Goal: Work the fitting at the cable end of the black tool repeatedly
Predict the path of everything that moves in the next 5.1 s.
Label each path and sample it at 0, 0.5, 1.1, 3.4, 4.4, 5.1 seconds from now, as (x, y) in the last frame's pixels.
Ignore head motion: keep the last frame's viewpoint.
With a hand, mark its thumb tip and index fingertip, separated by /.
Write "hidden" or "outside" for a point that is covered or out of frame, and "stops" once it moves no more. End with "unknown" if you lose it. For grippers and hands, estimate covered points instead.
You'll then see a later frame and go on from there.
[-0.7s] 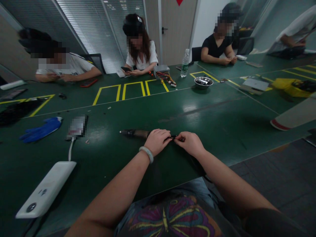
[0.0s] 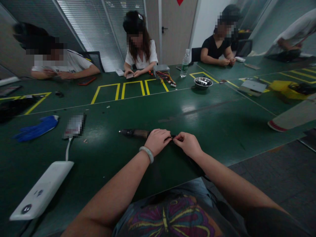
black corded electric screwdriver: (145, 134) (145, 135) (143, 136) (218, 115) (219, 113) (145, 136)
left hand: (171, 139)/(171, 137) (171, 139)/(171, 138) (171, 140)/(171, 135) (162, 141)/(167, 129) unknown
right hand: (175, 140)/(176, 141) (175, 139)/(176, 140) (175, 139)/(175, 139) (149, 146)/(144, 141) (217, 117)/(225, 117) (161, 138)/(157, 130)

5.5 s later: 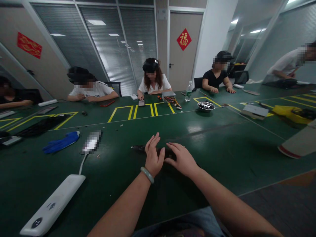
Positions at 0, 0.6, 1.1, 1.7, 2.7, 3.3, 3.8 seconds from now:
left hand: (162, 149)/(160, 138) (177, 157)/(179, 155) stops
right hand: (168, 158)/(167, 144) (196, 169)/(194, 165) (183, 146)/(185, 147) (184, 156)/(184, 155) (183, 157)/(183, 156) stops

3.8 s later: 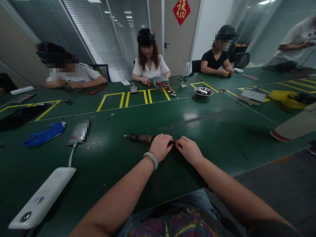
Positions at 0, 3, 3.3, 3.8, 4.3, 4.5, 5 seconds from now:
black corded electric screwdriver: (149, 139) (211, 132) (211, 132) (211, 132) (211, 132) (211, 132) (214, 130)
right hand: (177, 144)/(177, 146) (156, 153)/(146, 143) (156, 153)/(145, 144) (159, 145)/(153, 141) (196, 123)/(195, 118) (206, 124)/(212, 119) (215, 135)/(222, 132)

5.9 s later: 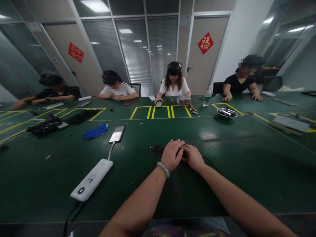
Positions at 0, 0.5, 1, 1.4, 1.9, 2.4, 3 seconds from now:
left hand: (182, 150)/(186, 143) (189, 157)/(190, 147) (193, 159)/(197, 152) (194, 157)/(195, 154) (196, 156)/(195, 154) stops
right hand: (181, 156)/(179, 148) (216, 171)/(210, 163) (214, 174)/(213, 170) (200, 158)/(201, 159) stops

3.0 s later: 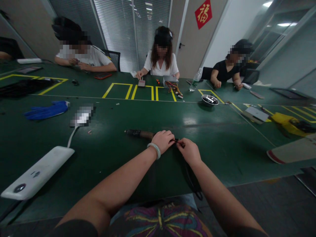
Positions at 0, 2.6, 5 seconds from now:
black corded electric screwdriver: (150, 136) (232, 142) (221, 140)
left hand: (175, 142)/(173, 141) (171, 145)/(170, 134) (168, 137)/(168, 131)
right hand: (179, 144)/(178, 144) (225, 154)/(235, 143) (223, 149)/(227, 147)

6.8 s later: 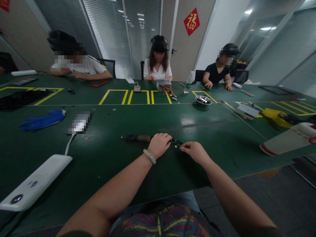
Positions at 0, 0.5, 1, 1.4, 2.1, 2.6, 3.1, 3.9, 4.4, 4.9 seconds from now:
black corded electric screwdriver: (147, 138) (147, 138) (146, 138) (147, 139) (147, 138) (148, 137) (211, 134) (214, 133) stops
left hand: (171, 143)/(172, 141) (171, 143)/(171, 142) (171, 143)/(171, 142) (171, 143)/(171, 141) (170, 143)/(171, 140) (168, 142)/(172, 130) (168, 141)/(167, 127) (169, 146)/(168, 135) unknown
right hand: (181, 148)/(181, 149) (177, 144)/(176, 142) (175, 144)/(175, 144) (175, 143)/(175, 143) (174, 142)/(175, 143) (175, 139)/(176, 140) (229, 149)/(231, 154) (182, 138)/(183, 126) unknown

